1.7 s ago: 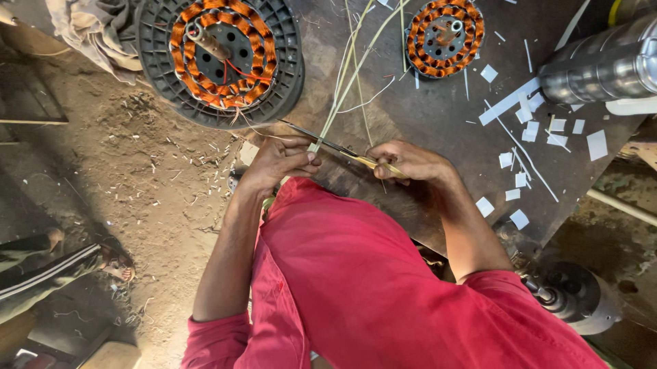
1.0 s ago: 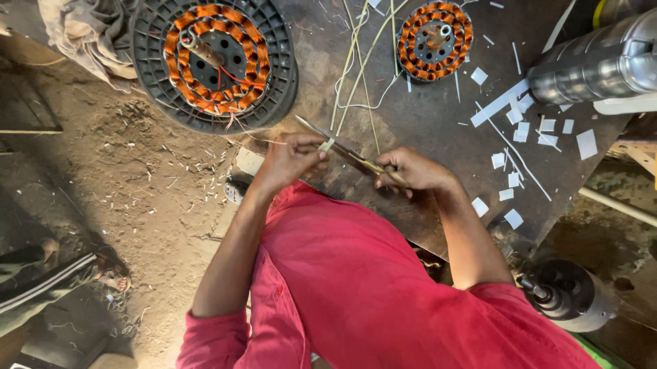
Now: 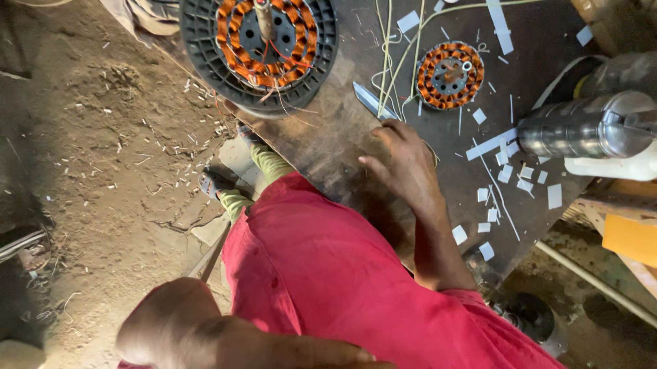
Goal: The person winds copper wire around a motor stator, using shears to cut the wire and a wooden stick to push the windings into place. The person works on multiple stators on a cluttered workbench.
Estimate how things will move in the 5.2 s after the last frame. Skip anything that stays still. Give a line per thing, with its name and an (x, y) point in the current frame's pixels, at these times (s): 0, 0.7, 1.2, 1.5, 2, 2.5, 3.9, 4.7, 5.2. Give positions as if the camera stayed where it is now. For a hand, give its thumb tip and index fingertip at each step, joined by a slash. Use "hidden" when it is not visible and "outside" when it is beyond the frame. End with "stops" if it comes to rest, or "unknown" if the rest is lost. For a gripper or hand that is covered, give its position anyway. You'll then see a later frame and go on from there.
brass-handled shears: (382, 114) (406, 141) stops
black plastic wire spool: (259, 43) (259, 43) (271, 65) (286, 104) (299, 112) stops
copper-wound stator with lead wires: (267, 37) (267, 37) (274, 72) (292, 114) (293, 128) (304, 128) stops
short cream sleeve piece: hidden (331, 142) (357, 78) (407, 100) (330, 128) (389, 90) (383, 101) (371, 110) (350, 121)
short cream sleeve piece: hidden hidden hidden hidden hidden hidden (395, 100) (375, 111) (363, 118)
left hand: outside/(354, 352) (261, 163)/(254, 144) (201, 56)/(190, 23) (243, 129)/(213, 88) (284, 139)/(282, 99) (349, 128)/(350, 117) (340, 129)/(341, 121) (345, 127)/(341, 119) (340, 137)/(318, 102)
right hand: (363, 162)/(375, 134) (330, 144)/(328, 137) (367, 72)/(364, 71) (403, 103)/(406, 88) (323, 154)/(322, 143) (370, 112)/(379, 109) (380, 105)/(392, 81) (364, 116)/(375, 97) (345, 128)/(363, 104)

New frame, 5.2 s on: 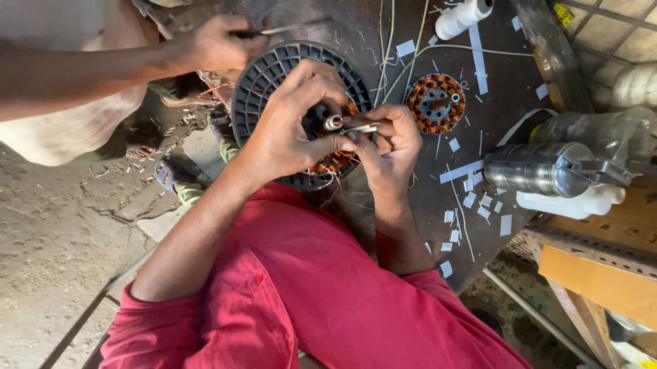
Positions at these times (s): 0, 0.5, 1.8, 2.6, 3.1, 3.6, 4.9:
short cream sleeve piece: (370, 129) hidden (359, 151) (389, 127) (389, 128) (383, 134) (376, 129)
left hand: (353, 144)/(341, 106) (341, 160)/(347, 140) (312, 156)/(316, 149) (306, 136)/(302, 133) (340, 155)/(344, 137) (322, 160)/(338, 149) (334, 150)/(331, 144)
right hand: (351, 135)/(372, 116) (339, 144)/(363, 124) (329, 176)/(332, 167) (352, 149)/(357, 142) (355, 148)/(358, 143) (350, 157)/(358, 153) (381, 138)/(378, 128)

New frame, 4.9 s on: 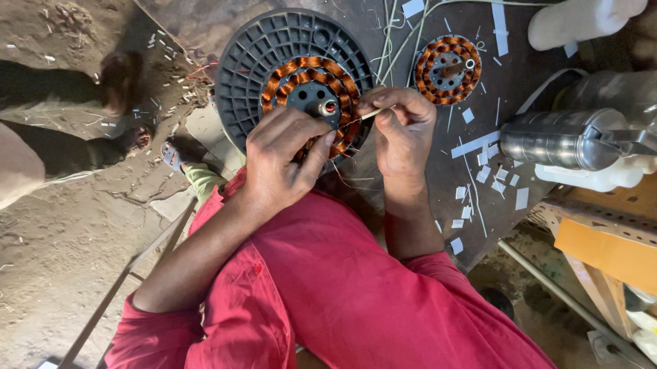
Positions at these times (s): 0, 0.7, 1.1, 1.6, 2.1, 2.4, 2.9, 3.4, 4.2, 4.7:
short cream sleeve piece: (374, 113) (356, 124) (351, 122) (344, 129) (327, 132) stops
left hand: (329, 136)/(325, 130) (325, 138)/(331, 123) (331, 138)/(331, 125) (321, 161)/(312, 128) (308, 168)/(301, 154) (307, 162)/(303, 151) (306, 168)/(308, 152) (299, 159)/(301, 148) (324, 188)/(311, 130) (304, 146)/(316, 131)
right hand: (381, 119)/(379, 107) (361, 128)/(370, 119) (343, 126)/(361, 110) (357, 142)/(381, 139) (365, 150)/(369, 137) (339, 162)/(342, 149) (362, 113)/(370, 111) (338, 147)/(340, 138) (340, 132)/(341, 120) (340, 154)/(339, 142)

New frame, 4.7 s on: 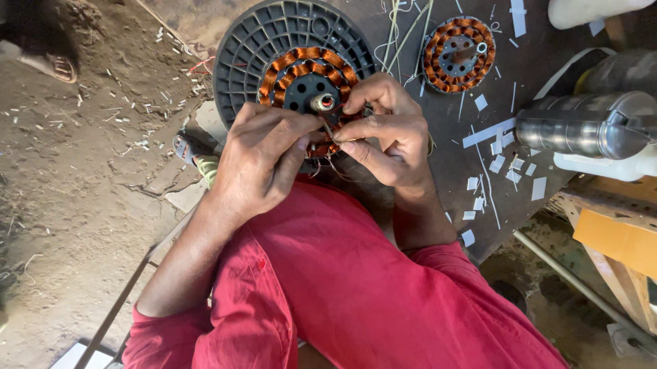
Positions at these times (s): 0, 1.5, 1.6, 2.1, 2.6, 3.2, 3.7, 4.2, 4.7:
short cream sleeve piece: hidden hidden hidden hidden hidden (505, 333) (383, 105) (359, 120) (345, 138)
left hand: (303, 140)/(315, 124) (292, 116)/(296, 112) (305, 128)/(302, 119) (332, 147)/(331, 136) (328, 145)/(327, 136) (323, 140)/(322, 131) (324, 139)/(324, 130) (329, 137)/(326, 128) (329, 145)/(330, 134)
right hand: (340, 148)/(339, 135) (366, 145)/(367, 107) (367, 126)/(373, 95) (344, 134)/(360, 129) (458, 180)/(492, 152) (476, 325)/(538, 308) (377, 112)/(391, 89) (356, 123)/(367, 104) (348, 137)/(348, 127)

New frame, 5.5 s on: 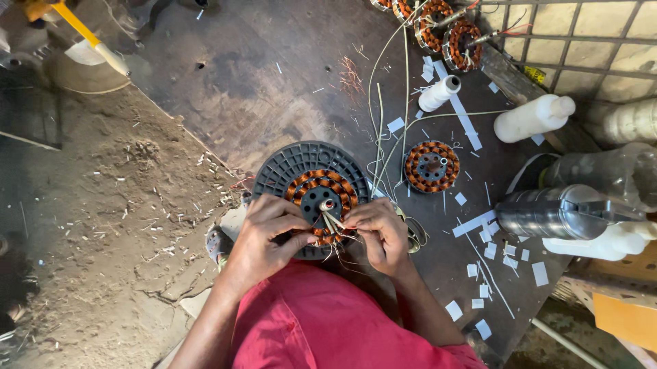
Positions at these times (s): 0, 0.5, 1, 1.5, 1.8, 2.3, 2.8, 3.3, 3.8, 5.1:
short cream sleeve piece: hidden hidden (421, 262) (372, 194) (349, 202) (396, 172) (362, 202) (344, 212) (332, 216) (332, 213)
left hand: (312, 242)/(308, 227) (306, 250)/(310, 239) (301, 242)/(311, 218) (311, 234)/(313, 226) (322, 229)/(322, 221) (322, 224)/(322, 220) (323, 226)/(321, 219) (324, 225)/(321, 216) (316, 232)/(315, 216) (321, 255)/(326, 227)
right hand: (359, 224)/(363, 228) (377, 266)/(384, 246) (405, 242)/(439, 239) (366, 215)/(363, 209) (346, 224)/(342, 207) (383, 185)/(386, 183) (361, 204)/(370, 184) (344, 215)/(352, 201) (326, 215)/(338, 199) (351, 240)/(346, 227)

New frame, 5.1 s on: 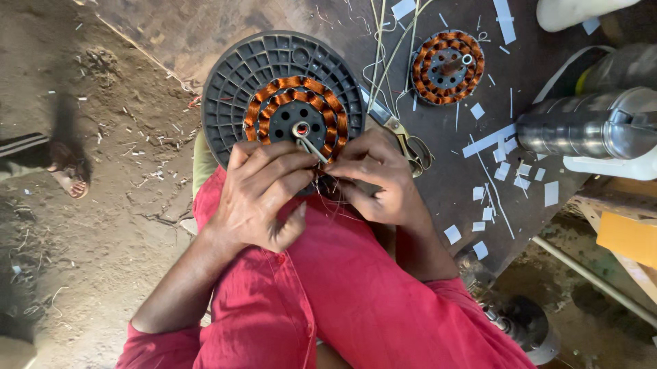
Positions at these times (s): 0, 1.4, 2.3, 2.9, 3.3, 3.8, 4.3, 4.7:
short cream sleeve piece: (316, 152) (323, 131) hidden hidden hidden hidden hidden hidden
left hand: (305, 205)/(307, 173) (297, 167)/(308, 156) (320, 129)/(322, 111) (316, 114)/(318, 98) (318, 117)/(319, 100) (347, 108)/(348, 87) (368, 92)/(369, 70) (363, 106)/(365, 90)
right hand: (342, 182)/(333, 169) (339, 143)/(345, 137) (366, 78)/(370, 69) (371, 66)/(373, 78) (351, 84)/(352, 74) (386, 47)/(389, 39) (384, 39)/(387, 32) (387, 29)/(391, 23)

